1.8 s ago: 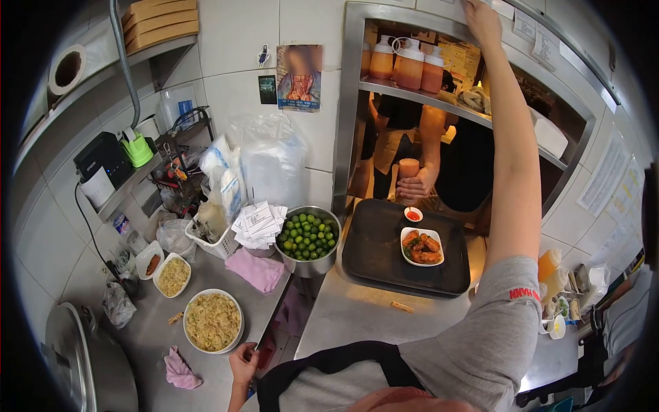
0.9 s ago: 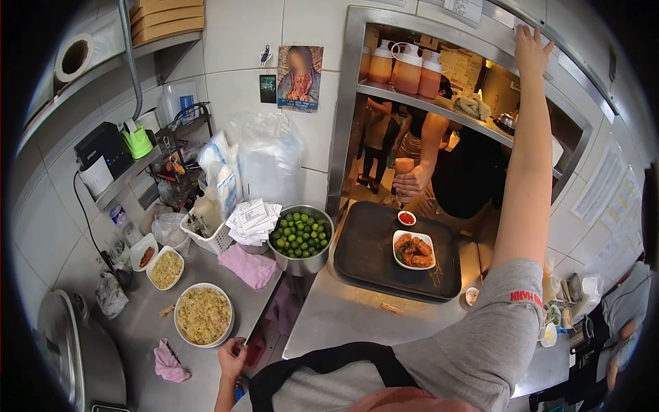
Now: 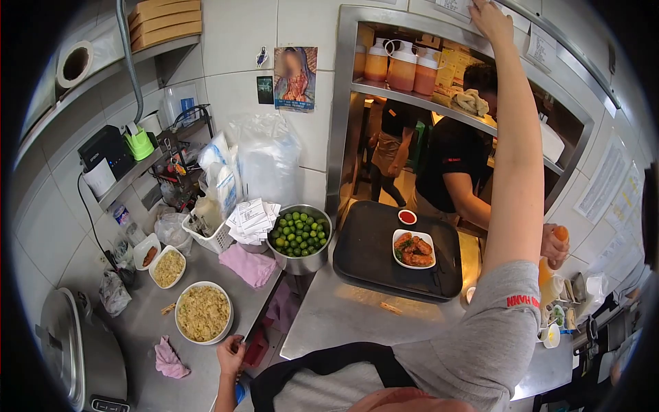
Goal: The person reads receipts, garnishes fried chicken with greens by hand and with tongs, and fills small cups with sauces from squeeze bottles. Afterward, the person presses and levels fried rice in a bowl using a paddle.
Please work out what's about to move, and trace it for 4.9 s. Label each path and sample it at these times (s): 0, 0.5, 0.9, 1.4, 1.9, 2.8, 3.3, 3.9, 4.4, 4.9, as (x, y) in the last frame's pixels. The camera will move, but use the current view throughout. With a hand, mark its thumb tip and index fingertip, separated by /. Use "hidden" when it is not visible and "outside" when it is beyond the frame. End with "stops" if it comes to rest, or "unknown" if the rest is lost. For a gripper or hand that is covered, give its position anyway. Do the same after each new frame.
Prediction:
left hand: (243, 344)/(242, 340) (244, 344)/(242, 339) (244, 344)/(242, 340) (243, 344)/(241, 340) (243, 344)/(242, 340) (244, 344)/(242, 340) (248, 347)/(246, 342) (422, 360)/(431, 353) (489, 370)/(496, 367) (476, 336)/(476, 304)
right hand: (477, 8)/(480, 3) (485, 17)/(487, 7) (533, 47)/(537, 30) (504, 20)/(504, 18) (498, 24)/(495, 11) (521, 55)/(532, 41) (460, 317)/(460, 300) (430, 377)/(431, 363) (494, 365)/(502, 349) (487, 344)/(496, 327)

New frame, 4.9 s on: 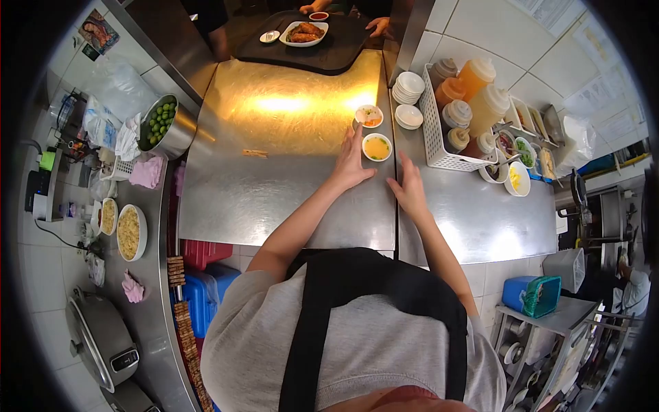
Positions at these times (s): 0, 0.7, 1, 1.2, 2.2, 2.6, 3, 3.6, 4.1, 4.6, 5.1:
stack of small white cups: hidden hidden hidden hidden hidden (433, 268) (403, 293) (358, 205) stops
stack of small white cups: hidden hidden hidden hidden hidden hidden hidden (433, 200) (428, 186) (413, 131) (411, 108)
short stack of small white cups: (409, 116) (409, 116) (409, 116) (409, 116) (409, 116) (409, 116) (409, 116) (409, 116) (413, 116) (395, 87) (386, 135)
left hand: (376, 169)/(359, 124) (367, 164)/(352, 120) (413, 265)/(420, 243) (436, 297)/(437, 287) (434, 220)/(430, 208) (431, 270)/(430, 255) (404, 296)/(399, 276) (363, 173)/(353, 145) (421, 132)/(415, 106) (399, 105)/(387, 80) (386, 152)/(381, 122)
right hand: (394, 180)/(402, 155) (454, 212)/(458, 199) (516, 271)/(517, 266) (483, 272)/(484, 267) (451, 211)/(454, 206) (450, 204)/(454, 201) (464, 236)/(457, 230) (431, 199)/(435, 183) (434, 187)/(435, 186) (415, 140)/(418, 138) (357, 207)/(363, 190)

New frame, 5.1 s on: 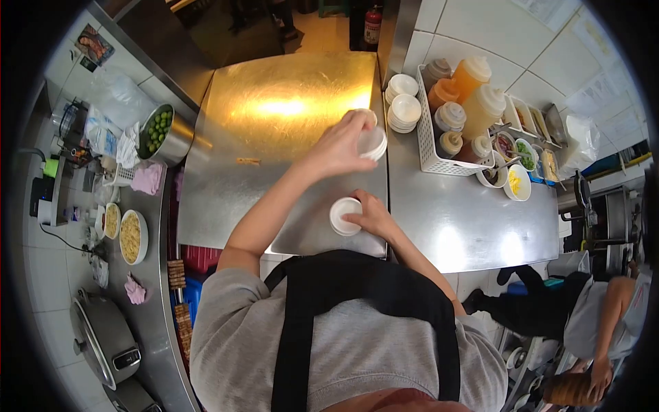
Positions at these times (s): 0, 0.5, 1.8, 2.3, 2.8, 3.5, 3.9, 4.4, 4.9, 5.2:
large squeeze bottle of brown sauce: (482, 111) (482, 111) (580, 113) (424, 188) (436, 179) (422, 214) (433, 211) (435, 195) (458, 184) (434, 213)
stack of small white cups: (346, 216) (410, 143) stops
short stack of small white cups: (371, 142) (410, 139) hidden hidden hidden hidden hidden hidden hidden hidden
small white sauce cup: hidden hidden (404, 147) (357, 180) stops
small white sauce cup: hidden hidden hidden hidden hidden (410, 140) (357, 216) (364, 210) stops
left hand: (371, 160)/(366, 129) (409, 156)/(409, 132) (392, 172)/(390, 165) (347, 197)/(347, 184) (317, 189)/(316, 179) (402, 149)/(404, 145) (347, 224)/(347, 219) (326, 227)/(326, 216) (305, 233)/(302, 223) (302, 234)/(300, 224)
right hand: (347, 215)/(354, 197) (407, 171)/(411, 167) (591, 113)/(615, 112) (431, 204)/(426, 160) (409, 184)/(402, 173) (411, 220)/(413, 185) (421, 222)/(416, 181) (420, 215)/(401, 189) (432, 191)/(418, 181) (423, 229)/(411, 198)

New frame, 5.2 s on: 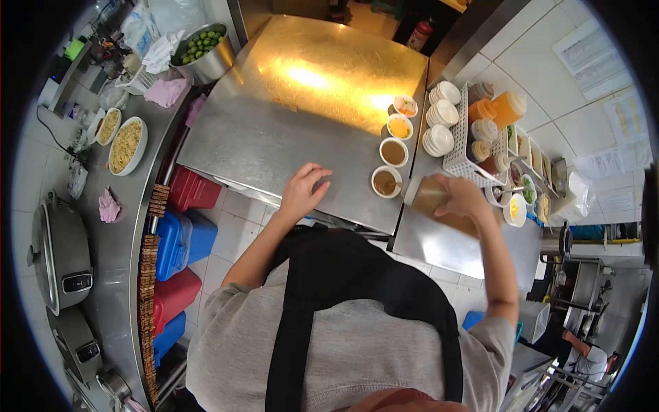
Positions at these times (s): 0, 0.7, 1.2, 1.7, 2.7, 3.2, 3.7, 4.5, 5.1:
large squeeze bottle of brown sauce: (450, 205) (462, 191) (468, 199) (468, 200) (510, 138) stops
squeeze bottle of orange sauce: (508, 108) (508, 108) (508, 108) (508, 108) (508, 108) (508, 101) (521, 108) (501, 229) (486, 233)
small white sauce cup: hidden hidden hidden hidden hidden (445, 138) (444, 140) (448, 173) (432, 205)
left hand: (327, 184)/(328, 174) (270, 166)/(268, 157) (263, 163)/(260, 153) (263, 162)/(260, 153) (365, 150)/(369, 138) (438, 154)/(435, 149) (440, 152)/(435, 149) (442, 175)/(442, 172) (417, 217)/(435, 198)
right hand: (441, 214)/(437, 183) (457, 205)/(487, 179) (460, 209)/(487, 200) (461, 206)/(504, 196) (539, 120)/(543, 115) (513, 98)/(525, 84) (535, 102)/(556, 103) (534, 231)/(557, 240) (497, 226)/(532, 231)

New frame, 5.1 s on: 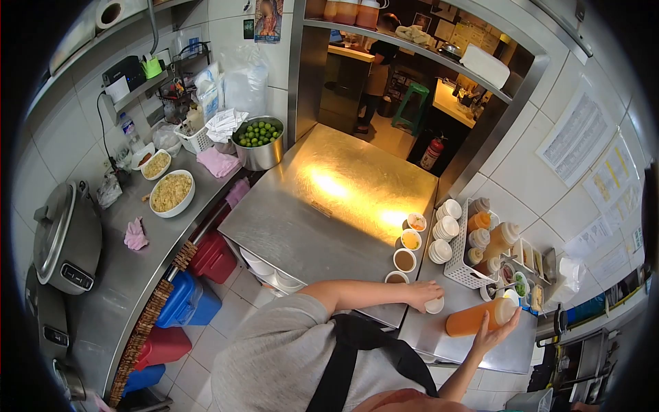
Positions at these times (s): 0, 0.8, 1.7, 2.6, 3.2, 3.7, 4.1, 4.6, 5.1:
squeeze bottle of orange sauce: (479, 318) (471, 325) (460, 344) (468, 351) (483, 325) (551, 219) (505, 211) (497, 215) (497, 215)
small white sauce cup: (433, 303) (450, 278) (459, 295) (450, 303) (442, 289) (431, 279) stops
left hand: (420, 313)/(436, 297) (445, 292)/(458, 263) (454, 306)/(468, 283) (445, 310)/(457, 293) (438, 299)/(448, 279) (427, 288)/(438, 271) (422, 269)/(424, 247) (334, 275)/(325, 263) (306, 280)/(300, 271)
right hand: (488, 311)/(518, 308) (464, 326)/(504, 308) (454, 347)/(483, 316) (462, 352)/(475, 319) (481, 331)/(499, 303) (548, 215)/(571, 219) (502, 214)/(512, 203) (499, 228)/(498, 225) (533, 226)/(532, 222)

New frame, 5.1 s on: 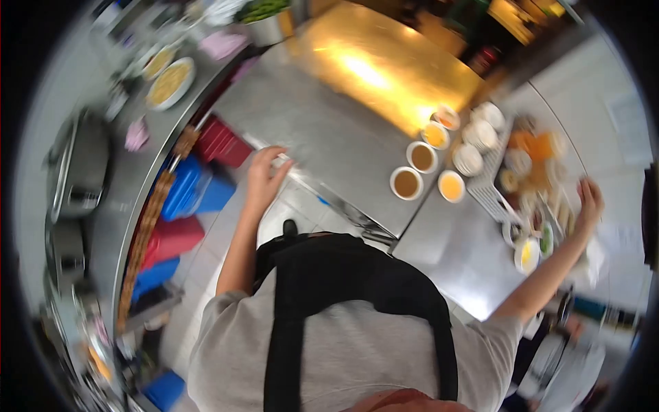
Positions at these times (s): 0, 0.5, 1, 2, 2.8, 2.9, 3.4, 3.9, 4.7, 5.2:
crumpled pink cloth: (136, 134) (136, 134) (136, 134) (164, 145) (128, 156) stops
wooden clothespin: hidden hidden (141, 99) (141, 99) (141, 105) (127, 119) (121, 242) (141, 345) (147, 401) (121, 389)
left hand: (291, 162)/(285, 151) (232, 164)/(233, 154) (186, 173)/(184, 166) (143, 143)/(143, 140) (113, 187)/(108, 183) (110, 185)/(104, 182) (124, 238)/(117, 236) (138, 339)/(135, 339) (145, 398)/(146, 399) (121, 386)/(120, 386)
right hand: (582, 182)/(581, 177) (464, 181)/(464, 179) (465, 172)/(469, 174) (161, 139)/(157, 134) (136, 105)/(133, 105) (122, 118)/(119, 118) (121, 235)/(117, 237) (110, 325)/(110, 328) (54, 317)/(46, 308) (44, 305)/(42, 300)

